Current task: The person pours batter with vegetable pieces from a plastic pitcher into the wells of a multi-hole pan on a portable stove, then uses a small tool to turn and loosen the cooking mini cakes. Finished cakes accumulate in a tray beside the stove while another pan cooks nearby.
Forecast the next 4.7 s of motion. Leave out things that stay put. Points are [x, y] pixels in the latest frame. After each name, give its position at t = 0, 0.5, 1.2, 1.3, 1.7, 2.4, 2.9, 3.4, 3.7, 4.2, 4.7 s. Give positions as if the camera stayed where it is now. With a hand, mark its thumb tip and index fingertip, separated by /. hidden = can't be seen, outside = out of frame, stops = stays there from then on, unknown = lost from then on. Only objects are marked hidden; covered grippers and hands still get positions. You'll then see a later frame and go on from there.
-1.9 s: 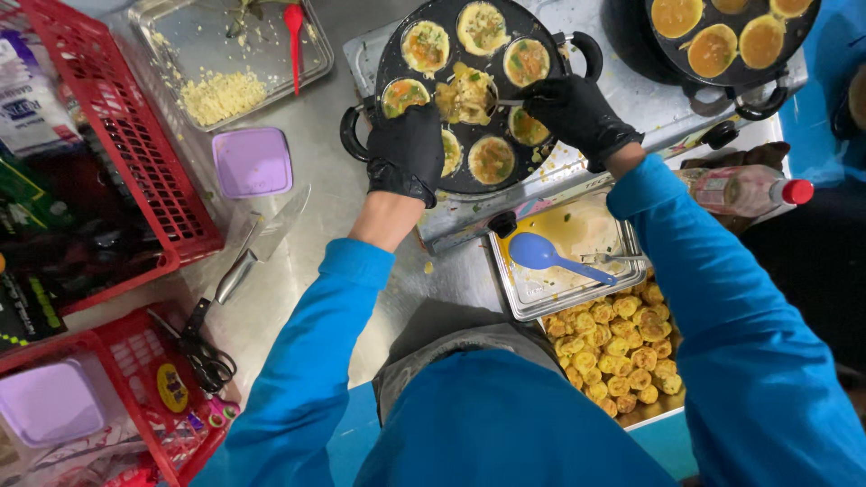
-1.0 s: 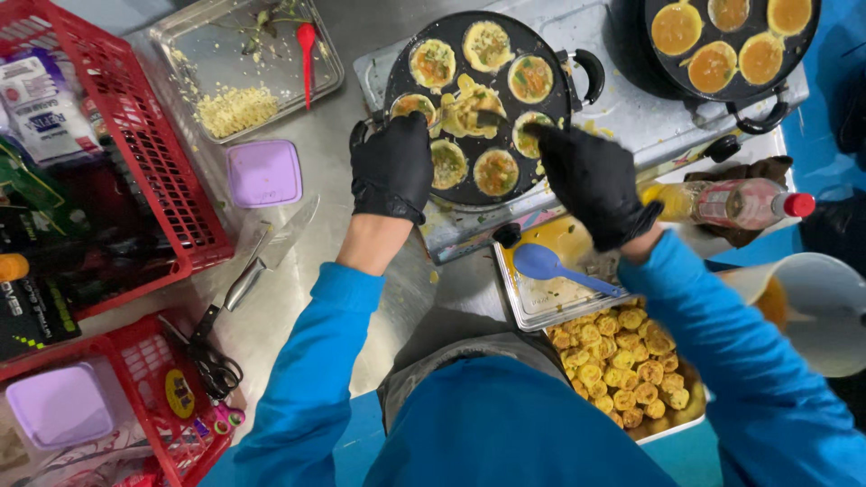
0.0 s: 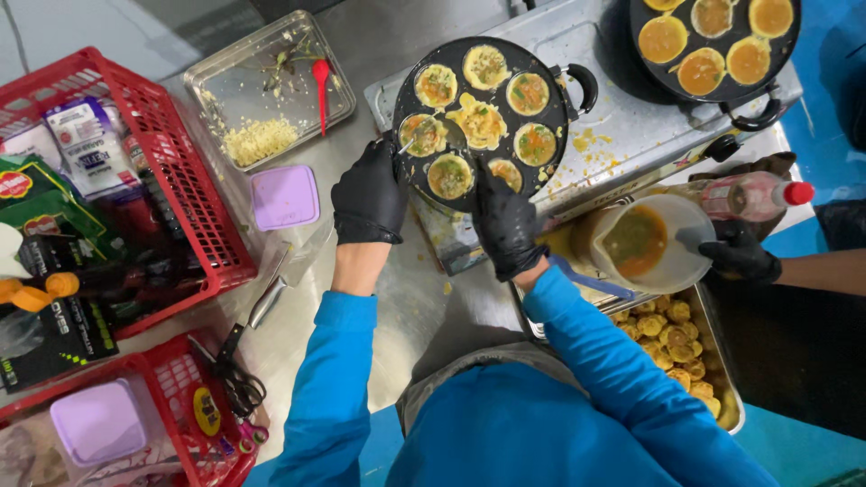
metal spoon: [476, 165] [515, 127] [487, 89] [483, 94] [500, 101] [508, 89] [496, 95] [505, 91] [491, 93] hidden hidden
thin metal fork: [409, 143] [396, 154] [400, 144] [400, 142] [407, 147] [450, 126] [448, 128] [457, 123] [458, 125] [456, 121] [448, 114]
left hand: [403, 163]/[392, 140] [393, 170]/[381, 149] [399, 163]/[384, 143] [394, 161]/[381, 139] [399, 165]/[384, 138] [428, 168]/[425, 152] [431, 163]/[431, 146] [443, 154]/[442, 153] [445, 158]/[446, 155] [443, 160]/[442, 154] [430, 146]/[430, 142]
right hand: [482, 190]/[486, 151] [517, 156]/[515, 125] [530, 97]/[508, 88] [531, 96]/[507, 88] [541, 83]/[511, 82] [536, 88]/[511, 74] [525, 109]/[503, 89] [547, 106]/[521, 86] [521, 102]/[497, 83] [506, 104]/[506, 93] [530, 100]/[514, 86]

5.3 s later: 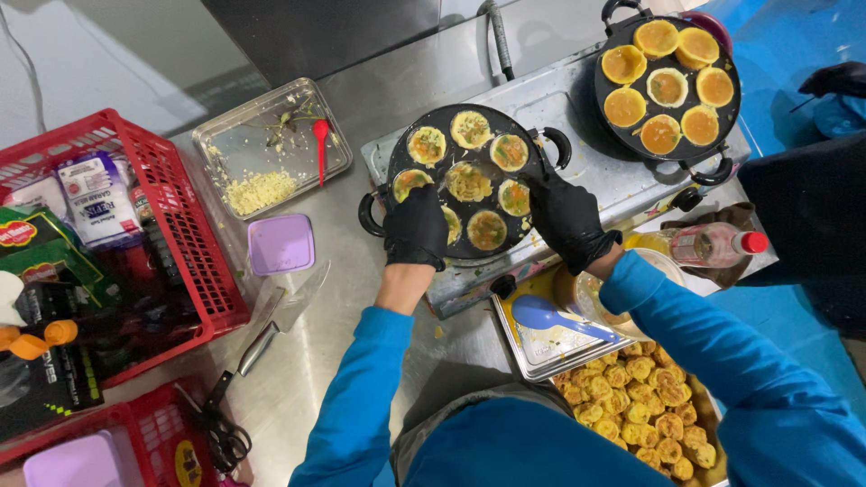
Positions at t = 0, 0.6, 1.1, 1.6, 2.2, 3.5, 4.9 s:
metal spoon: [539, 152] [504, 196] [496, 193] [493, 190] [497, 179] hidden [479, 206]
thin metal fork: [442, 185] [439, 198] [430, 204] [431, 202] [451, 202] hidden hidden
left hand: [429, 203]/[430, 196] [423, 223]/[427, 203] [411, 235]/[411, 218] [414, 233]/[412, 213] [431, 222]/[437, 210] [453, 205]/[452, 204] [442, 177]/[442, 181]
right hand: [536, 197]/[529, 178] [527, 217]/[522, 198] [544, 210]/[520, 192] [540, 211]/[516, 191] [540, 194]/[518, 178] [510, 175]/[511, 161] [480, 223]/[487, 212]

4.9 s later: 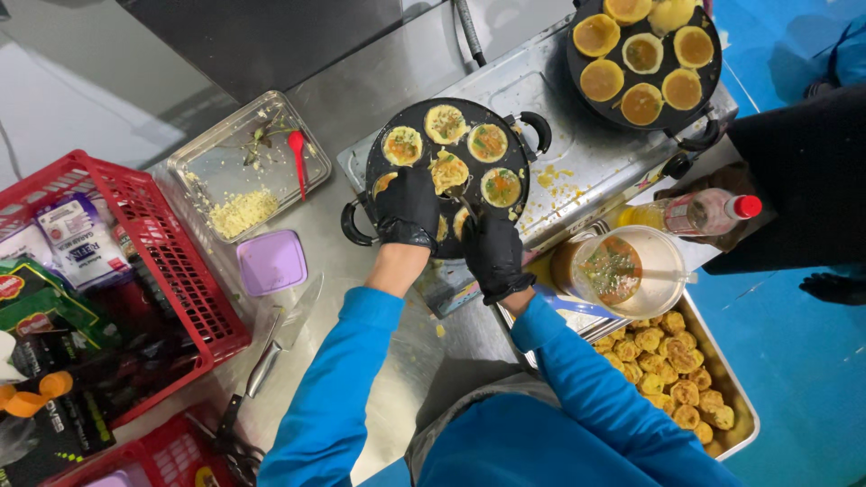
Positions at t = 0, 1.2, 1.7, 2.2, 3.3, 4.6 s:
metal spoon: [464, 204] [484, 190] [475, 188] [474, 196] hidden [468, 197]
thin metal fork: hidden [435, 170] [420, 172] [431, 184] [434, 197] [414, 183]
left hand: [422, 180]/[424, 184] [420, 186]/[423, 184] [395, 197]/[399, 193] [409, 195]/[408, 197] [421, 215]/[422, 214] [394, 209]/[396, 202]
right hand: [466, 222]/[473, 210] [494, 217]/[493, 194] [505, 232]/[491, 196] [501, 228]/[490, 195] [466, 206]/[467, 200] [480, 229]/[476, 198]

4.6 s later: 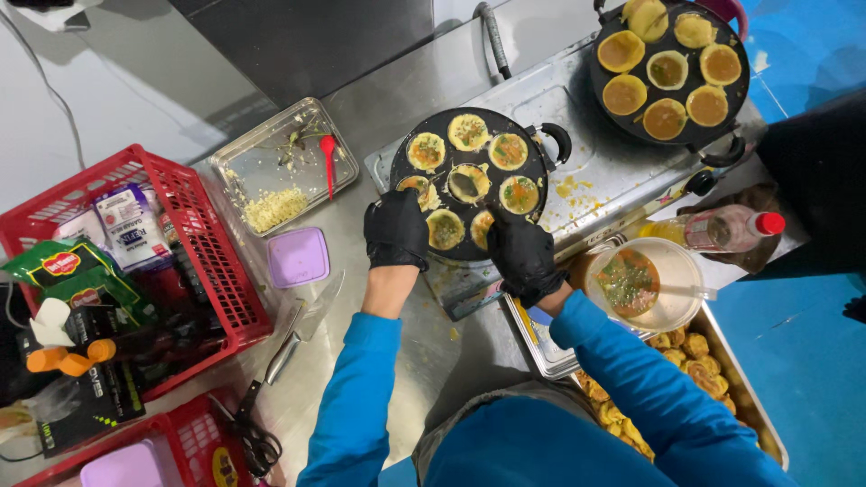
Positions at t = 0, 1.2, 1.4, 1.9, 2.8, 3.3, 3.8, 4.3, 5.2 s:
metal spoon: [480, 199] [500, 183] [502, 181] [503, 193] [488, 203] [492, 189] [495, 188] [513, 168] [520, 159]
thin metal fork: [430, 184] [446, 190] [443, 189] [443, 186] [439, 191] [441, 202] [434, 193] stops
left hand: [410, 207]/[412, 201] [429, 214]/[433, 197] [428, 218]/[433, 198] [428, 212]/[432, 195] [423, 219]/[427, 198] [428, 227]/[430, 209] [419, 225]/[421, 204] [425, 228]/[423, 215] [424, 225]/[426, 215]
right hand: [491, 230]/[488, 199] [519, 214]/[519, 201] [519, 218]/[517, 203] [527, 210]/[530, 199] [507, 221]/[517, 220] [512, 197]/[519, 206] [515, 193]/[528, 207] [535, 187]/[540, 178] [524, 188]/[518, 177]

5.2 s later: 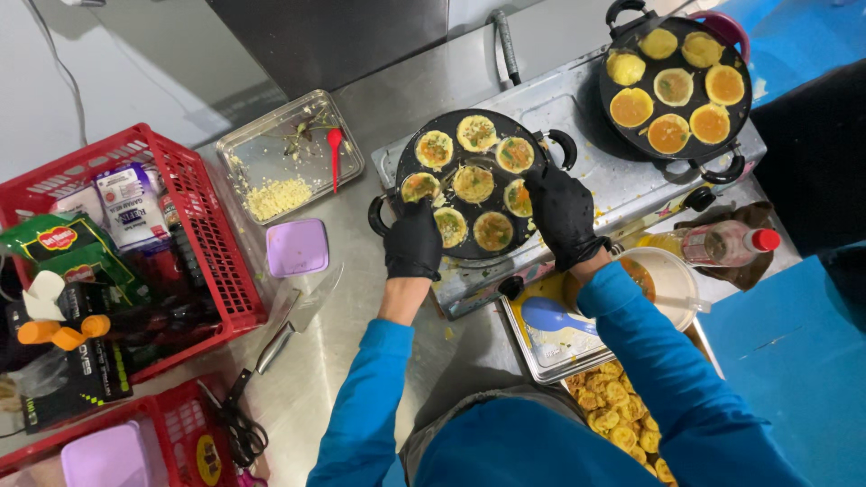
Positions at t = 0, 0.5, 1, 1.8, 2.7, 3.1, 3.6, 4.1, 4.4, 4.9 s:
metal spoon: [528, 160] [499, 157] [483, 202] [472, 204] [497, 203] [491, 194] [484, 202] [496, 208] [473, 197] [494, 191]
thin metal fork: [440, 191] [427, 207] [406, 213] [408, 214] [445, 195] [443, 196] [442, 189] [441, 201] [433, 189] [443, 187]
left hand: [428, 219]/[430, 210] [422, 230]/[419, 216] [403, 227]/[394, 208] [402, 229]/[400, 212] [432, 215]/[439, 191] [431, 218]/[437, 194] [430, 224]/[431, 195] [432, 226]/[433, 203] [423, 224]/[419, 199] [428, 226]/[429, 198]
right hand: [530, 188]/[524, 177] [528, 169]/[517, 155] [498, 239]/[498, 228] [475, 257]/[481, 226] [515, 226]/[515, 232] [513, 218]/[513, 221] [506, 222]/[516, 223] [513, 227]/[522, 229] [494, 217]/[503, 216] [511, 218]/[522, 226]

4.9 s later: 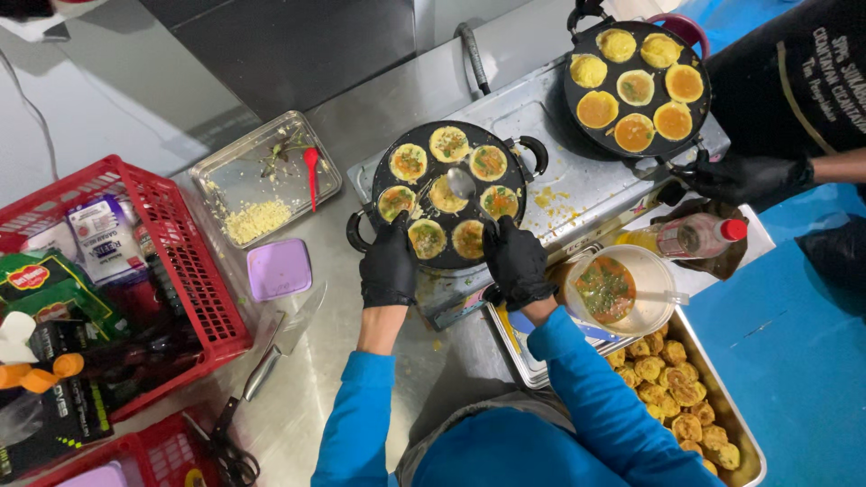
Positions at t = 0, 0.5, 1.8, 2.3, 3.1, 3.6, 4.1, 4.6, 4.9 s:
metal spoon: [474, 200] [472, 201] [542, 328] stops
thin metal fork: [417, 200] [414, 213] hidden [438, 240] [407, 196] [403, 182] [400, 169] [397, 156] [407, 146]
left hand: [404, 240]/[403, 212] [408, 246]/[402, 224] [440, 414]/[427, 392] [321, 448]/[300, 440] [308, 447]/[287, 435] [300, 441]/[281, 430] stops
right hand: [485, 227]/[498, 234] [485, 232]/[494, 237] [529, 351]/[524, 329] [448, 255]/[439, 237] [415, 210]/[407, 195] [387, 166]/[390, 161] [383, 148]/[382, 148] [395, 138]/[390, 141] [416, 130]/[411, 130]

